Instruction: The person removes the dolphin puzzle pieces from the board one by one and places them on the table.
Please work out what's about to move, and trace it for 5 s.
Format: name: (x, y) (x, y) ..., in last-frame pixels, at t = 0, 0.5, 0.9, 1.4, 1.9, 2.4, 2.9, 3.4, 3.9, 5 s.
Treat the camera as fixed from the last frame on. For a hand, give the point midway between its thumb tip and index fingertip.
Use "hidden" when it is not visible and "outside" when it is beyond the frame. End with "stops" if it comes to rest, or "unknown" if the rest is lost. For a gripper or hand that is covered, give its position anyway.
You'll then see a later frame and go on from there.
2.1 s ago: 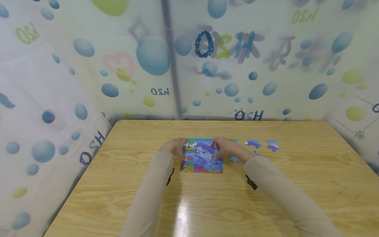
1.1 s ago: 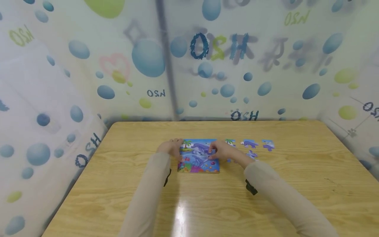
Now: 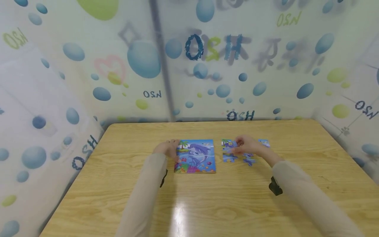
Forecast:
light blue puzzle piece with dolphin body: (229, 151) (248, 152) (260, 152) (267, 158) stops
right hand: (231, 149) (249, 151) (262, 153) (269, 162) (270, 161) (261, 149) (226, 145) (203, 145) (186, 149) (179, 161)

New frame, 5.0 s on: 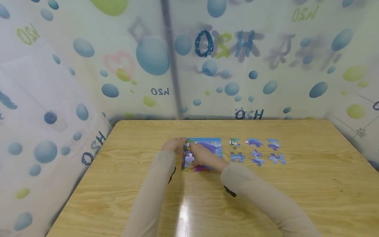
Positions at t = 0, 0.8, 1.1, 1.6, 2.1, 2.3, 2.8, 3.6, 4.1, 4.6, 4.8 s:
corner puzzle piece with red fish and green coral: (188, 165) (203, 157) (211, 159) (234, 168) (239, 174) stops
right hand: (186, 159) (199, 154) (208, 153) (233, 164) (239, 170) (239, 170) (239, 170) (211, 155) (197, 161) stops

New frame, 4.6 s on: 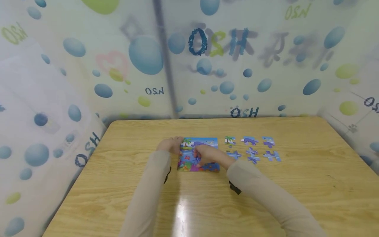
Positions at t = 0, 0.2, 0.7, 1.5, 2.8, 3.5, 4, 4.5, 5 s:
puzzle piece with purple coral and dolphin tail: (198, 167) (198, 167) (199, 166) (208, 164) (255, 172) stops
right hand: (193, 163) (192, 163) (194, 160) (206, 157) (251, 166) (253, 165) (237, 151) (216, 151) (206, 160)

